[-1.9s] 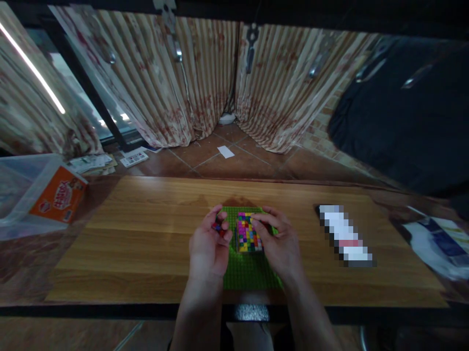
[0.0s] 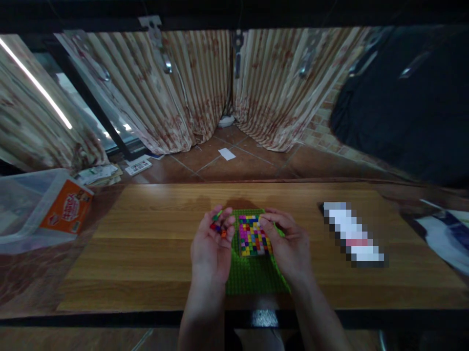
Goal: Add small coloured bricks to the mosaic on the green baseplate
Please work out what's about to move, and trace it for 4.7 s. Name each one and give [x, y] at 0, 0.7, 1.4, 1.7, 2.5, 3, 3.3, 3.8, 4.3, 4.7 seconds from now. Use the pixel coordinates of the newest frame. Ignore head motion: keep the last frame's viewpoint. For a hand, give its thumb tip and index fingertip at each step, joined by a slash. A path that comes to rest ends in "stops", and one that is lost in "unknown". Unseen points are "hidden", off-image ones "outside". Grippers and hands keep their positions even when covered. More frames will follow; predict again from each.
handful of small coloured bricks: [218, 225] [223, 221] [225, 226] [227, 218] [228, 225] [218, 233] [222, 232] [221, 231] [221, 232] [219, 228]
small orange brick: hidden hidden [226, 226] [231, 219] [230, 225] [221, 238] hidden hidden hidden hidden
left hand: [211, 215]/[220, 209] [227, 218]/[224, 205] [221, 211]/[228, 211] [229, 221]/[229, 205] [226, 210]/[232, 208] [214, 215]/[224, 217] [223, 212]/[226, 208] [219, 210]/[226, 211] [224, 210]/[226, 214] [216, 213]/[225, 213]

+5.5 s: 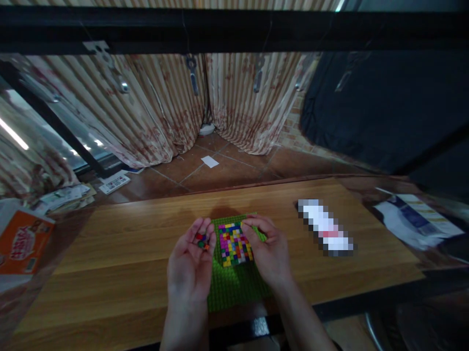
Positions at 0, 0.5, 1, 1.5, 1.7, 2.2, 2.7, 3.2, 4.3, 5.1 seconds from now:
small pale pink brick: [242, 223] [241, 223] [241, 224] [239, 223] [239, 224] [238, 226] [251, 222] [249, 228] stops
left hand: [194, 232]/[199, 223] [201, 233]/[203, 226] [202, 232]/[205, 225] [202, 232]/[204, 226] [201, 232]/[204, 226] [201, 232]/[203, 226] [202, 233]/[203, 226] stops
right hand: [245, 226]/[241, 224] [244, 226]/[239, 224] [244, 226]/[239, 224] [243, 226]/[239, 224] [241, 227]/[237, 225] [240, 228]/[236, 226] [255, 223]/[251, 223] [253, 229]/[251, 229] stops

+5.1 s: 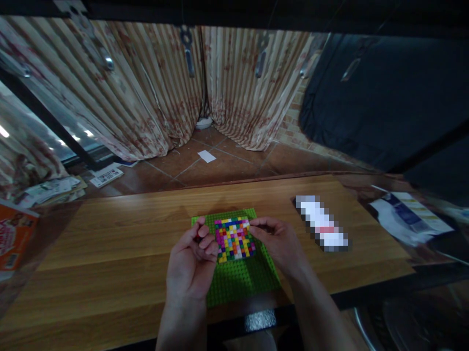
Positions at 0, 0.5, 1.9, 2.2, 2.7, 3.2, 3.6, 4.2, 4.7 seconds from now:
handful of small coloured bricks: [198, 239] [196, 239] [203, 234] [204, 236] [223, 239] [232, 250] [193, 237] [203, 236] [200, 240]
small red brick: hidden hidden [201, 235] [201, 233] [217, 231] [233, 227] [267, 209] [251, 212] [239, 217]
small orange brick: hidden hidden hidden hidden [222, 253] [216, 248] [211, 245] [205, 241] hidden
left hand: [200, 229]/[201, 221] [200, 228]/[201, 222] [202, 225]/[210, 221] [201, 222]/[211, 217] [206, 211]/[232, 213] [228, 217]/[244, 218] [195, 218]/[198, 214] [189, 218]/[201, 211] [198, 220]/[209, 217]
right hand: [248, 227]/[247, 226] [248, 228]/[247, 227] [251, 224]/[247, 228] [266, 213]/[261, 218] [258, 217]/[253, 216] [234, 234]/[228, 235] [268, 210]/[267, 210] [252, 215]/[250, 212] [241, 220]/[240, 218]

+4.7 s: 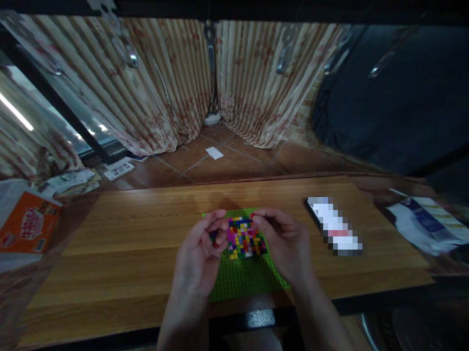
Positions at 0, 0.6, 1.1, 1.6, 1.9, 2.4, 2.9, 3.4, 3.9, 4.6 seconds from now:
handful of small coloured bricks: [214, 236] [222, 241] hidden hidden hidden hidden hidden [205, 241] stops
small red brick: [252, 215] [252, 217] [248, 219] [235, 226] [237, 228] [236, 229] [239, 226] [249, 225] hidden hidden
left hand: [213, 216]/[223, 214] [231, 220]/[239, 223] [228, 219]/[234, 223] [238, 225]/[237, 233] [239, 224]/[238, 235] [215, 220]/[217, 222] [216, 222]/[216, 223] stops
right hand: [255, 218]/[254, 217] [255, 219]/[253, 217] [251, 220]/[247, 219] [239, 229]/[232, 224] [243, 226]/[236, 225] [240, 227]/[236, 225] [242, 227]/[239, 224] [250, 220]/[253, 207] [242, 220]/[244, 210] [240, 219]/[241, 211]

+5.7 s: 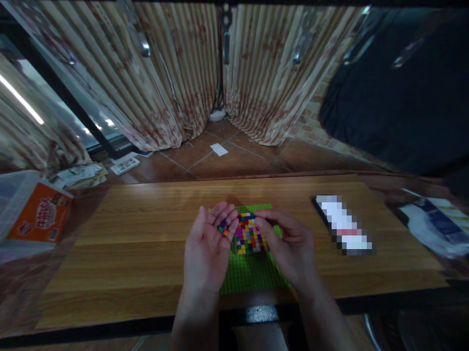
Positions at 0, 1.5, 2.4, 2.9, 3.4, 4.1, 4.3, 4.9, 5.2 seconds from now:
handful of small coloured bricks: [223, 228] hidden [213, 235] [212, 235] [212, 235] [220, 228] [222, 228] [223, 234] hidden
small orange brick: [226, 233] [246, 222] [242, 223] [244, 219] [243, 219] hidden hidden hidden hidden
small purple brick: [224, 224] hidden hidden hidden hidden [222, 225] [227, 227] [235, 223] [241, 221]
left hand: [205, 206]/[224, 206] [242, 217]/[245, 223] [223, 216]/[222, 213] [222, 216]/[221, 214] [223, 216]/[221, 213] [212, 206]/[224, 208] [217, 207]/[229, 207] [225, 212]/[232, 212] [239, 218]/[238, 227]
right hand: [258, 219]/[252, 216] [253, 223]/[246, 221] [245, 222]/[242, 223] [247, 217]/[245, 214] [244, 217]/[242, 214] [252, 214]/[246, 209] [231, 231]/[222, 223] [240, 224]/[232, 220] [240, 225]/[234, 222]

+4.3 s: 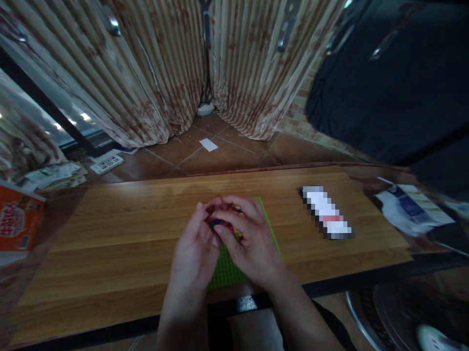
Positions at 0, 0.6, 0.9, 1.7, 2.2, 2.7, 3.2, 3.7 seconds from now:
small purple brick: [215, 222] [223, 217] [230, 215] stops
left hand: [205, 202]/[218, 202] [213, 207]/[220, 207] [228, 212]/[227, 221] [228, 214]/[228, 223] [227, 215]/[232, 226] [231, 216]/[233, 230] [209, 211]/[212, 211] [221, 216]/[227, 220]
right hand: [220, 225]/[211, 218] [229, 218]/[220, 215] [229, 219]/[223, 216] [230, 219]/[223, 213] [232, 221]/[223, 214] [231, 220]/[225, 217] [234, 217]/[228, 218] [232, 216]/[230, 214]

